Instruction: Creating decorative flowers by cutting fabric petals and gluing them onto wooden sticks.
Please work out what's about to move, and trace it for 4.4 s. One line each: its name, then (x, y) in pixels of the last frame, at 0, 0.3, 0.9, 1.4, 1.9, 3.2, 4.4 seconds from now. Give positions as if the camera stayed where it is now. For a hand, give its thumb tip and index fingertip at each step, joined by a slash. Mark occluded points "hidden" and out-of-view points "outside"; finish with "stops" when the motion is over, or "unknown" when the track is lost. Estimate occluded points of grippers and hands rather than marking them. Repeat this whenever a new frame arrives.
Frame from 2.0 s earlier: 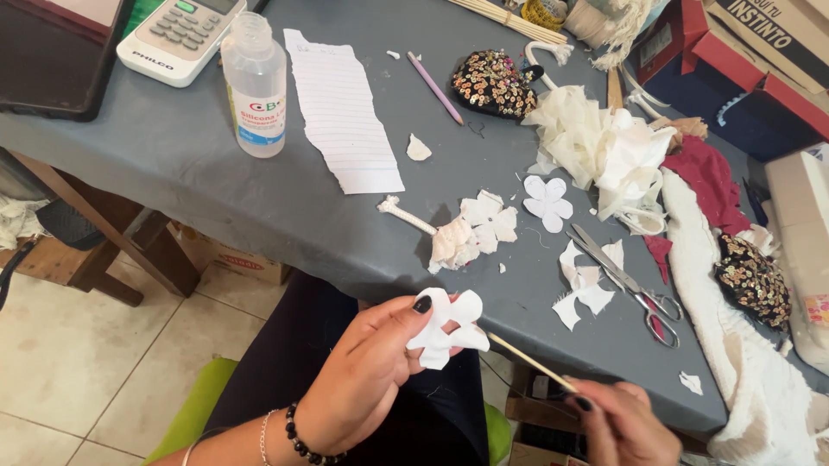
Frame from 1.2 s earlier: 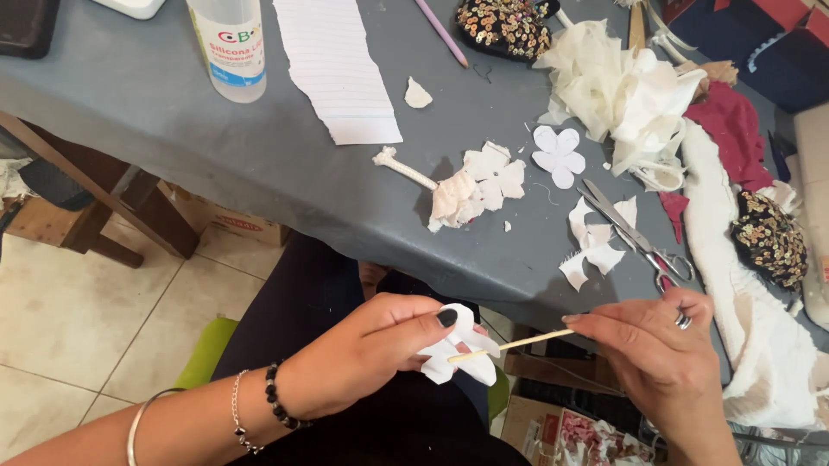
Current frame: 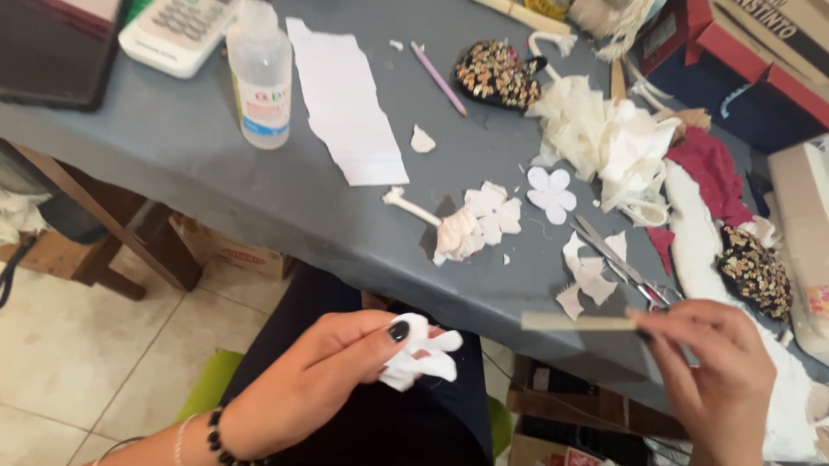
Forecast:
wooden skewer stick: (583, 322) (532, 129) (480, 121) (509, 190) (530, 215) stops
white fabric petal cutout: (420, 352) (416, 321) (371, 250) (377, 254) (373, 261) (346, 211) (543, 298)
white fabric rose with red center and stem: (455, 234) (455, 234) (455, 234) (455, 234) (455, 234) (461, 224) (529, 335)
left hand: (403, 330)/(451, 340) (400, 304)/(442, 317) (366, 228)/(360, 277) (371, 234)/(402, 267) (367, 244)/(399, 271) (325, 189)/(369, 212) (542, 374)/(567, 325)
right hand: (648, 327)/(642, 312) (566, 205)/(562, 182) (503, 168)/(523, 171) (546, 239)/(549, 168) (563, 246)/(547, 225) (456, 217)/(459, 214) (548, 310)/(538, 308)

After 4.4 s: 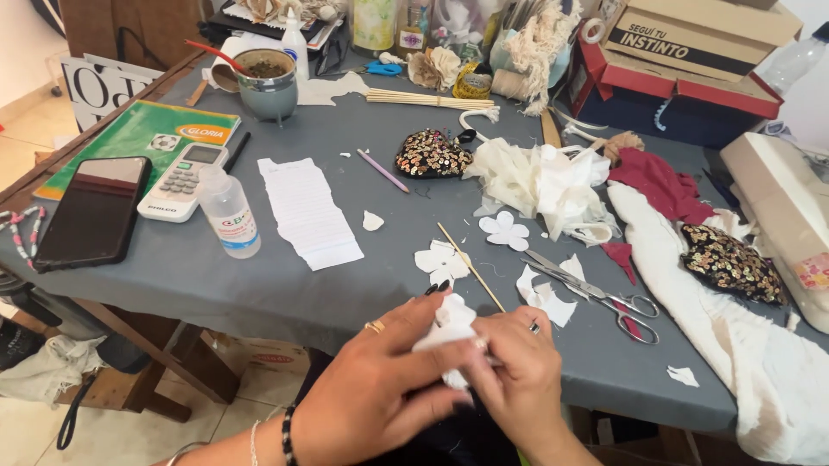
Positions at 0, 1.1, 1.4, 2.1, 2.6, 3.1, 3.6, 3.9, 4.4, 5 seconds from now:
white fabric petal cutout: (447, 330) (477, 362) (472, 343) (427, 304) (418, 319) (416, 320) (432, 322) (432, 328) (444, 335) (436, 323)
white fabric rose with red center and stem: (456, 368) (466, 389) (456, 361) (423, 320) (412, 332) (409, 331) (425, 337) (425, 339) (448, 338) (443, 328)
left hand: (462, 399)/(469, 349) (454, 328)/(463, 333) (456, 309)/(471, 316) (413, 268)/(430, 275) (405, 265)/(416, 281) (398, 282)/(425, 287) (394, 293)/(419, 298) (411, 303)/(436, 300) (410, 324)/(438, 319) (408, 342)/(421, 332)
right hand: (468, 341)/(467, 342) (502, 361)/(475, 364) (494, 338)/(517, 313) (463, 311)/(453, 308) (429, 317)/(419, 322) (478, 316)/(466, 301) (459, 328)/(467, 333) (446, 336)/(451, 297) (468, 317)/(462, 308) (468, 311)/(463, 304)

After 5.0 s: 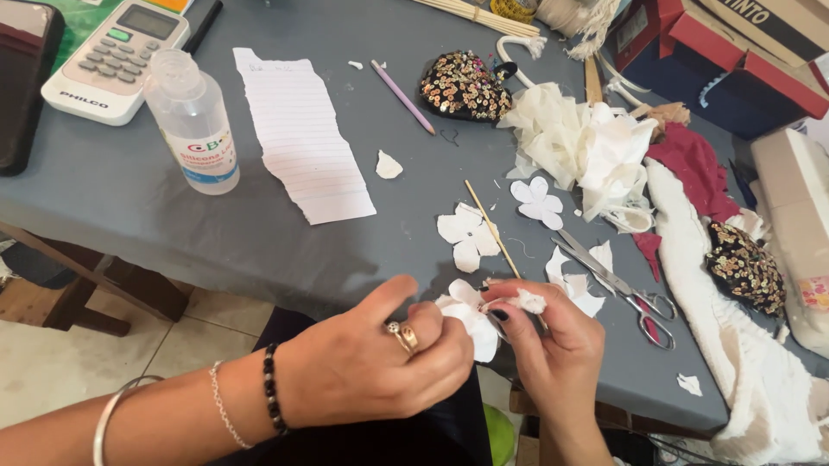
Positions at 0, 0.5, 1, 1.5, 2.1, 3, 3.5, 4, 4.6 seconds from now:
white fabric petal cutout: (469, 318) (471, 338) (461, 339) (517, 424) (479, 418) hidden hidden hidden hidden
white fabric rose with red center and stem: (477, 326) (482, 327) (477, 333) (500, 449) (473, 443) (467, 460) outside (459, 448) (490, 440)
left hand: (444, 349)/(454, 332) (473, 413)/(472, 348) (463, 384)/(499, 342) (460, 451)/(507, 401) (444, 443)/(472, 399) (441, 432)/(492, 427) (436, 423)/(493, 443) (426, 423)/(489, 447) (422, 443)/(441, 382)
right hand: (503, 304)/(495, 292) (500, 309)/(489, 293) (507, 321)/(501, 303) (505, 353)/(497, 358) outside/(509, 414) outside/(463, 412) (450, 437)/(438, 420) (466, 435)/(466, 420) (474, 447)/(483, 439)

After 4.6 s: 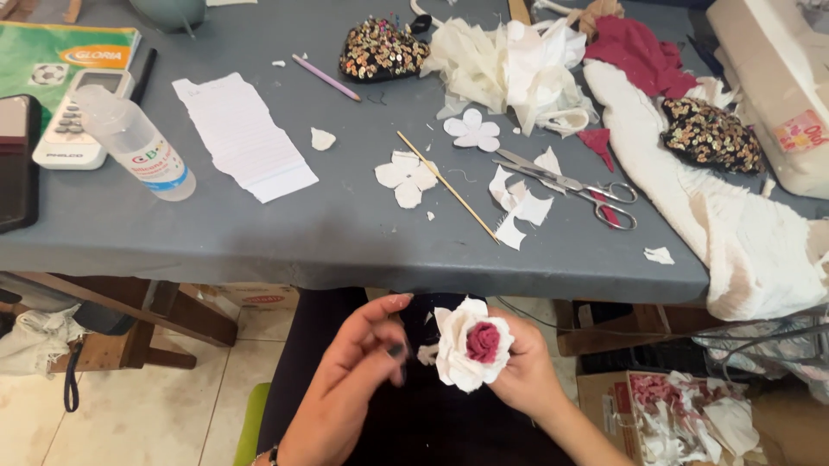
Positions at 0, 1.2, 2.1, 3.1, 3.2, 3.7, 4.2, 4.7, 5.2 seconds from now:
white fabric rose with red center and stem: (471, 344) (433, 346) (421, 356) (414, 350) (414, 350) (418, 358) (417, 362) (413, 337) (443, 317)
left hand: (396, 352)/(406, 302) (443, 380)/(438, 339) (432, 373)/(434, 332) (420, 353)/(427, 327) (421, 354)/(430, 329) (440, 370)/(442, 337) (438, 368)/(440, 343) (421, 343)/(436, 315) (430, 318)/(466, 283)
right hand: (458, 353)/(466, 346) (455, 358)/(452, 326) (446, 364)/(444, 339) (445, 362)/(450, 337) (442, 358)/(442, 338) (442, 363)/(444, 354) (439, 363)/(440, 355) (488, 348)/(478, 331) (449, 306)/(460, 319)

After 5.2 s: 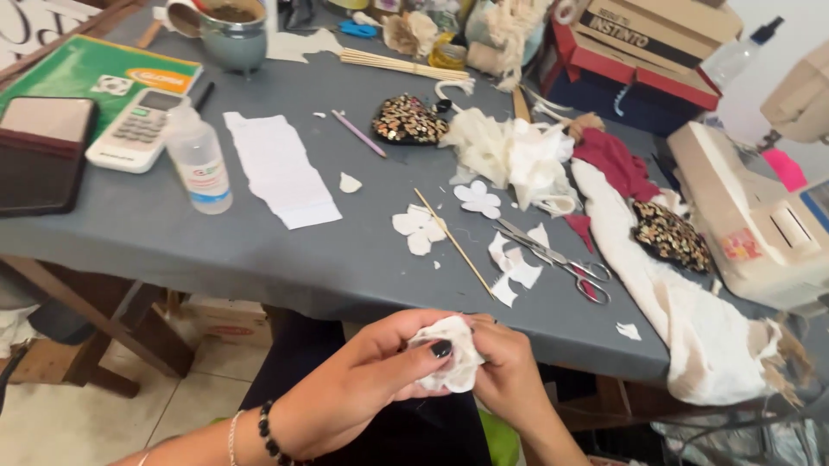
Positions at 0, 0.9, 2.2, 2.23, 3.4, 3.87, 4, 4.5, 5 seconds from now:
white fabric rose with red center and stem: (444, 355) (438, 309) (436, 279) (439, 282) (559, 163) (519, 225) (498, 245) (450, 265) (432, 287)
left hand: (440, 349)/(470, 325) (408, 241)/(460, 253) (405, 241)/(439, 217) (403, 239)/(437, 214) (413, 258)/(433, 232) (436, 257)/(453, 216) (430, 243)/(459, 214) (402, 230)/(449, 229) (408, 250)/(448, 257)
right hand: (447, 347)/(454, 362) (441, 302)/(423, 291) (442, 273)/(431, 266) (445, 269)/(434, 259) (540, 195)/(515, 180) (499, 228)/(497, 214) (499, 242)/(493, 230) (462, 252)/(469, 243) (440, 267)/(453, 266)

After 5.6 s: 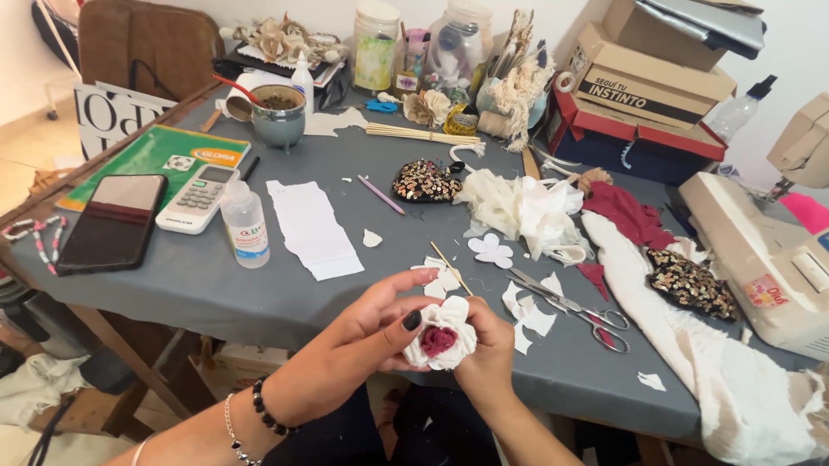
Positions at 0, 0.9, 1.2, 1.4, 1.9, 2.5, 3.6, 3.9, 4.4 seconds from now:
white fabric rose with red center and stem: (440, 335) (421, 348) (415, 348) (424, 355) (422, 360) (411, 326) (381, 262) (396, 250) (393, 233)
left hand: (414, 319)/(439, 277) (438, 361)/(435, 297) (432, 369)/(428, 285) (435, 376)/(437, 286) (437, 385)/(432, 276) (419, 353)/(413, 241) (389, 277)/(390, 201) (399, 263)/(407, 194) (401, 247)/(401, 185)
right hand: (435, 327)/(445, 324) (424, 329)/(431, 326) (476, 321)/(470, 303) (443, 365)/(447, 332) (465, 347)/(456, 328) (501, 326)/(503, 323) (511, 323)/(510, 323) (513, 323)/(506, 319) (505, 328)/(503, 327)

